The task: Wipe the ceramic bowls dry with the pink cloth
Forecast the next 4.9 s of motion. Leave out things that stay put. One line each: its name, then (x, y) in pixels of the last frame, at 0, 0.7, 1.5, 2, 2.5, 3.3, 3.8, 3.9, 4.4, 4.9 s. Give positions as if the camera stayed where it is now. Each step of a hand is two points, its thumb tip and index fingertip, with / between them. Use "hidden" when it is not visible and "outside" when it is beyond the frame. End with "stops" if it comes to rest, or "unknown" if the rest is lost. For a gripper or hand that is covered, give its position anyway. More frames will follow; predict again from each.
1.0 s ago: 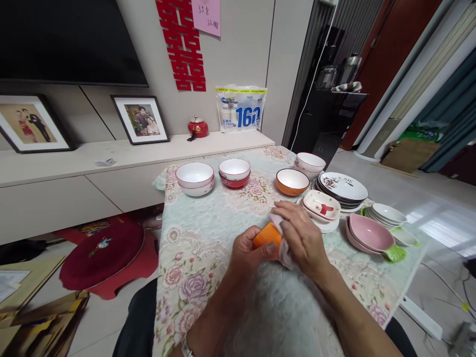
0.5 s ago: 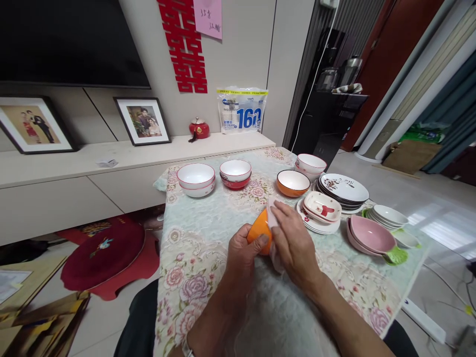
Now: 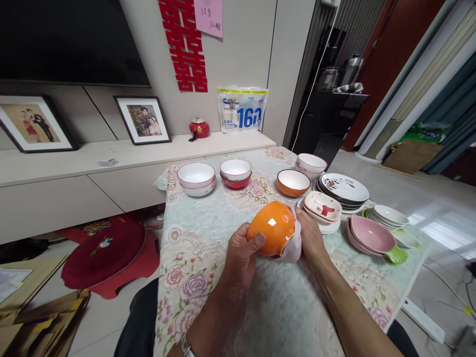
orange ceramic bowl: (271, 229) (278, 234) (289, 246) (280, 256) (286, 248) (277, 236) (272, 231) (274, 231) (265, 225) (271, 234)
pink cloth: (294, 245) (301, 241) (318, 243) (303, 245) (314, 238) (303, 242) (291, 242) (298, 241) (290, 244) (300, 218)
left hand: (266, 234)/(261, 233) (274, 241)/(266, 241) (276, 248)/(272, 245) (286, 259)/(274, 257) (279, 252)/(270, 251) (267, 237)/(262, 237) (270, 238)/(267, 236) (269, 239)/(265, 238) (263, 233)/(257, 234) (287, 263)/(285, 266)
right hand: (296, 206)/(282, 206) (299, 206)/(285, 205) (305, 207)/(293, 210) (288, 224)/(281, 221) (300, 204)/(289, 212) (301, 204)/(285, 208) (293, 212)/(281, 202) (299, 205)/(284, 204) (293, 209)/(291, 203) (306, 215)/(300, 199)

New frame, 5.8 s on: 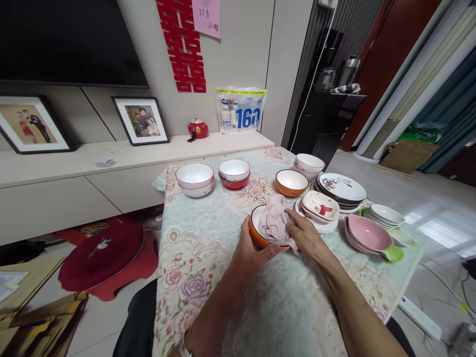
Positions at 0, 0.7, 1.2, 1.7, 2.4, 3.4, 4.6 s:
orange ceramic bowl: (268, 230) (272, 234) (269, 230) (260, 227) (259, 222) (258, 220) (252, 221)
pink cloth: (274, 220) (275, 229) (265, 228) (259, 236) (259, 224) (258, 216) hidden
left hand: (276, 239)/(253, 214) (264, 230)/(256, 210) (264, 230)/(255, 213) (249, 222)/(246, 211) (251, 222)/(244, 209) (250, 222)/(242, 207) (244, 219)/(235, 206)
right hand: (288, 226)/(280, 208) (284, 224)/(279, 204) (265, 239)/(253, 228) (269, 256)/(254, 252) (271, 250)/(252, 250) (270, 250)/(246, 244) unknown

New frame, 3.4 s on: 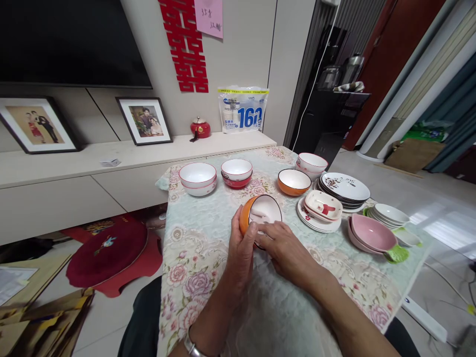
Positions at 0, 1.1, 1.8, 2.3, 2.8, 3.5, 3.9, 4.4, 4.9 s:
orange ceramic bowl: (261, 219) (255, 219) (270, 237) (271, 239) (271, 228) (271, 238) (271, 226) (275, 228) (273, 232)
pink cloth: (260, 215) hidden (278, 198) (270, 219) (290, 239) (273, 217) (290, 236) (298, 222) (293, 209)
left hand: (253, 221)/(245, 205) (247, 218)/(238, 205) (274, 234)/(263, 212) (282, 245)/(272, 219) (279, 240)/(261, 209) (282, 244)/(268, 216) (279, 242)/(259, 213) (286, 248)/(263, 213) (283, 247)/(266, 216)

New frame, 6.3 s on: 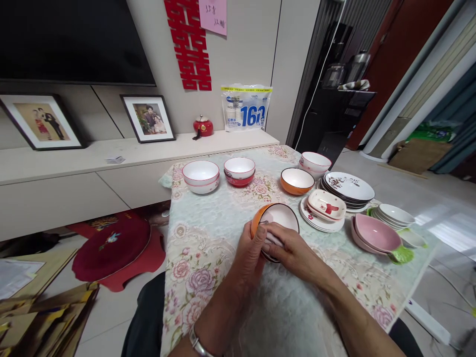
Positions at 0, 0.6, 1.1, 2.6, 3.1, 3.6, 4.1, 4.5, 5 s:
orange ceramic bowl: (274, 229) (267, 223) (262, 221) (276, 227) (275, 236) (269, 225) (276, 234) (271, 226) (278, 231)
pink cloth: (271, 237) (267, 239) (290, 220) (295, 227) (288, 219) (288, 240) (295, 218) (288, 233) (300, 217)
left hand: (265, 223)/(269, 215) (266, 224)/(255, 211) (255, 214)/(253, 206) (286, 239)/(265, 213) (284, 242)/(269, 216) (276, 235)/(256, 208) (285, 241)/(266, 213) (279, 237)/(259, 210) (286, 241)/(266, 212)
right hand: (264, 244)/(255, 234) (264, 245)/(257, 245) (288, 219)/(286, 214) (289, 215)/(288, 210) (293, 222)/(283, 210) (279, 220)/(283, 227) (295, 220)/(290, 208) (283, 218)/(283, 219) (296, 215)/(292, 210)

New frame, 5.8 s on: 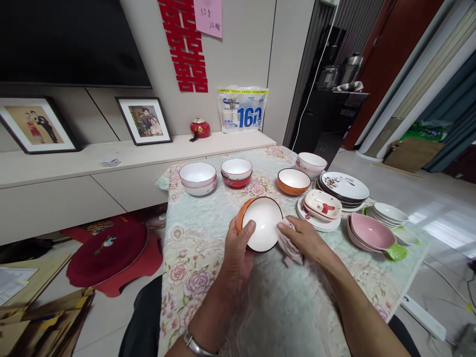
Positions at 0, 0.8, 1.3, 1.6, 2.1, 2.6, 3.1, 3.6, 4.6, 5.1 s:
orange ceramic bowl: (260, 223) (278, 229) (271, 229) (267, 225) (262, 224) (257, 222) (265, 221) (276, 232) (276, 221) (277, 230)
pink cloth: (289, 244) (269, 238) (269, 242) (268, 251) (290, 225) (261, 242) (286, 237) (306, 241) (254, 234) (297, 221)
left hand: (256, 219)/(250, 206) (259, 223)/(270, 222) (266, 225)/(259, 216) (259, 223)/(254, 214) (243, 214)/(254, 205) (237, 214)/(254, 208) (248, 216)/(259, 218) (258, 247)/(264, 213) (274, 234)/(258, 238) (284, 247)/(261, 237)
right hand: (279, 222)/(282, 230) (263, 240)/(254, 233) (271, 240)/(265, 240) (263, 252)/(260, 260) (284, 220)/(281, 213) (270, 246)/(261, 250) (273, 235)/(276, 241) (294, 237)/(287, 233) (263, 244)/(248, 233) (296, 206)/(289, 201)

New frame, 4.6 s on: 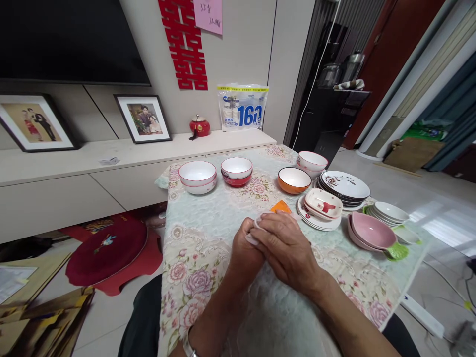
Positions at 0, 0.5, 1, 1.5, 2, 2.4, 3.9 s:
orange ceramic bowl: (277, 220) (278, 229) (271, 228) (274, 228) (280, 235) (281, 232) (271, 224)
pink cloth: (254, 233) (298, 220) (267, 223) (289, 205) (300, 219) (312, 233) (295, 218)
left hand: (275, 233)/(259, 237) (285, 246)/(262, 236) (281, 243)/(261, 236) (281, 244)/(261, 233) (272, 237)/(260, 238) (256, 225)/(258, 226) (260, 226)/(261, 218)
right hand: (264, 243)/(249, 232) (297, 205)/(290, 199) (274, 235)/(264, 225) (291, 216)/(282, 206) (299, 210)/(291, 204) (303, 200)/(293, 208) (294, 207)/(285, 197)

